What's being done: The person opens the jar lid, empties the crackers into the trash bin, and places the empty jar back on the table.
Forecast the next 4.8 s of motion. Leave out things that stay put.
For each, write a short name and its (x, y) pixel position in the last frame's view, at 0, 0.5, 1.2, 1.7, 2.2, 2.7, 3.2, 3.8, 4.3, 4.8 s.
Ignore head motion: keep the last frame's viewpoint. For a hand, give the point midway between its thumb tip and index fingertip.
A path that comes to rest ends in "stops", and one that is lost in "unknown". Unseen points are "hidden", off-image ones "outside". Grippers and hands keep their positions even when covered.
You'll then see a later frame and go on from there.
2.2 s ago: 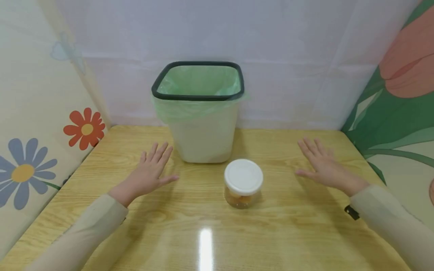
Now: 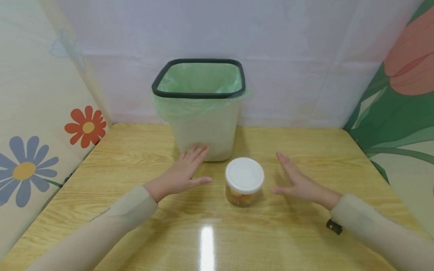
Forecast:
right hand: (268, 171) (265, 173) (260, 175) (255, 177) (252, 180) (249, 181) (245, 180) (244, 180) (242, 183) (241, 183)

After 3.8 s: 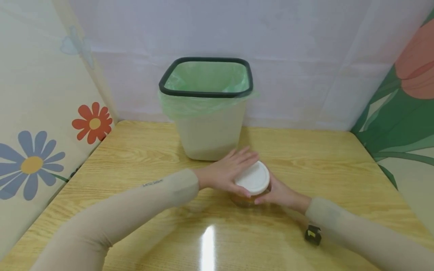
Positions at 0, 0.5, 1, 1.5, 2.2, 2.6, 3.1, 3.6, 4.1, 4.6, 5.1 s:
left hand: (246, 176) (251, 186) (252, 189) (253, 189) stops

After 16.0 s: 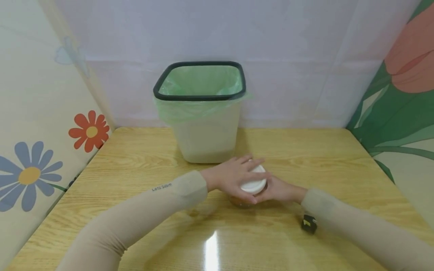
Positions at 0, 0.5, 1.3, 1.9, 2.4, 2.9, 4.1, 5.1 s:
left hand: (256, 189) (256, 187) (258, 184) (259, 181) (259, 180) (259, 179) (258, 176) (256, 177)

